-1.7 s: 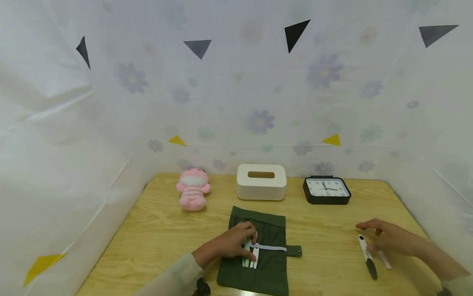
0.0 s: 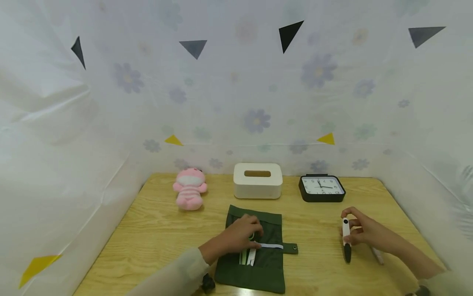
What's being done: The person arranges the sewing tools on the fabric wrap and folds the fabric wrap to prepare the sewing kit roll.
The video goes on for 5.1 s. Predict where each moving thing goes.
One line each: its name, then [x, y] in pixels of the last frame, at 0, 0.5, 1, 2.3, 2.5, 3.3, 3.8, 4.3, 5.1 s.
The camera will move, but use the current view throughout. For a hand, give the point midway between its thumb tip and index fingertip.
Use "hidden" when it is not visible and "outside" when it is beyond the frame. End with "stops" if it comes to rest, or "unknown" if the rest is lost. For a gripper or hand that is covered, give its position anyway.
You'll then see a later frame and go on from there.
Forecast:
white thread snips with black cap: [347, 239] [314, 234] [279, 224] [267, 233] [266, 234] [264, 242] [263, 251] [263, 258] [263, 259]
right hand: [345, 227] [314, 221] [284, 212] [272, 221] [270, 223] [268, 228] [265, 236] [265, 243] [266, 242]

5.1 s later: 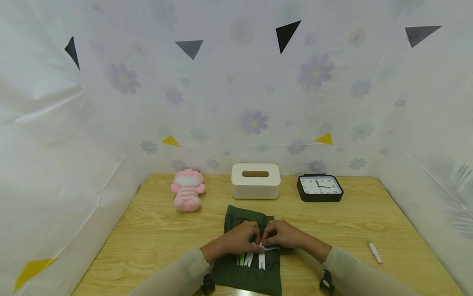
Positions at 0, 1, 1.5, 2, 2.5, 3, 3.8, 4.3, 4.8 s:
small pink needle case: [375, 252] [375, 252] [375, 252] [375, 252] [375, 252] [375, 252] [375, 253] [374, 248] [362, 245]
right hand: [264, 242] [278, 233] [301, 226] [335, 225] [362, 231] [371, 242] [374, 247] [376, 246] [362, 241]

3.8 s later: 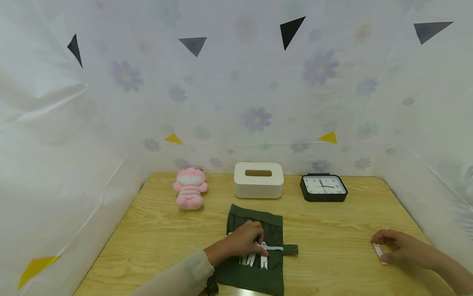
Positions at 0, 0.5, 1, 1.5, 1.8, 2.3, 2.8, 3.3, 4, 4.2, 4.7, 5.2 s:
small pink needle case: [380, 254] [380, 249] [367, 246] [345, 244] [336, 242] [319, 236] [293, 230] [283, 231] [278, 237] [278, 238] [279, 248] [278, 251]
left hand: [266, 251] [266, 251] [269, 249] [273, 251] [272, 252] [272, 251] [275, 251] [274, 251] [276, 248] stops
right hand: [379, 249] [381, 247] [367, 242] [345, 238] [336, 236] [319, 230] [295, 224] [284, 226] [280, 230] [279, 231] [277, 239] [278, 242]

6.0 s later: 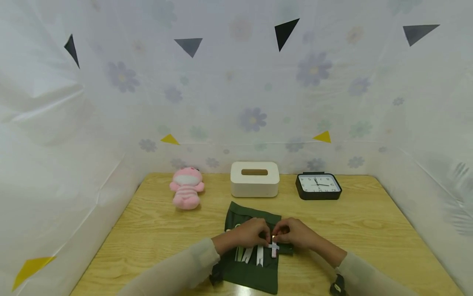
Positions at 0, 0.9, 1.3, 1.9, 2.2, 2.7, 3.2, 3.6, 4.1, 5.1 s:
dark green fabric wrap: [248, 248] [248, 250] [248, 250] [248, 250] [248, 251] [249, 249] [252, 251] [253, 249] [255, 248] [259, 240]
white thread snips with black cap: [260, 257] [260, 257] [260, 257] [261, 258] [261, 257] [263, 256] [265, 254] [268, 250] [270, 244] [269, 228]
small pink needle case: [274, 247] [274, 246] [274, 246] [275, 246] [274, 246] [273, 242] [273, 238] [272, 233] [268, 227] [259, 215]
left hand: [271, 246] [248, 217] [239, 212] [237, 214] [235, 216] [230, 219] [225, 227] [221, 232] [220, 243] [230, 247]
right hand: [275, 238] [278, 246] [273, 278] [272, 283] [273, 283] [278, 279] [286, 272] [291, 262] [293, 247] [289, 216]

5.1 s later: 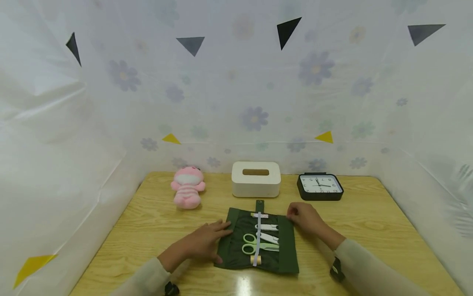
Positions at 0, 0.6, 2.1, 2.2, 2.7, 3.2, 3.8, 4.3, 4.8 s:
dark green fabric wrap: [259, 240] [260, 236] [259, 234] [259, 234] [259, 234] [259, 230] stops
right hand: [290, 216] [290, 212] [288, 232] [284, 246] [288, 262] [289, 253] [289, 236] [288, 234] [287, 232]

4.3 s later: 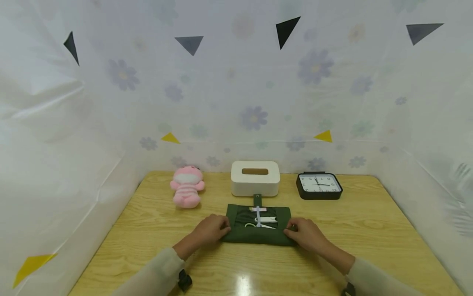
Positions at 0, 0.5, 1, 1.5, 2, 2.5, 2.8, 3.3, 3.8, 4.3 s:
left hand: [232, 231] [232, 231] [237, 241] [235, 235] [235, 228] [238, 217] [238, 213] [237, 212] [243, 210] [260, 219]
right hand: [287, 233] [287, 230] [287, 241] [289, 237] [289, 229] [286, 220] [285, 213] stops

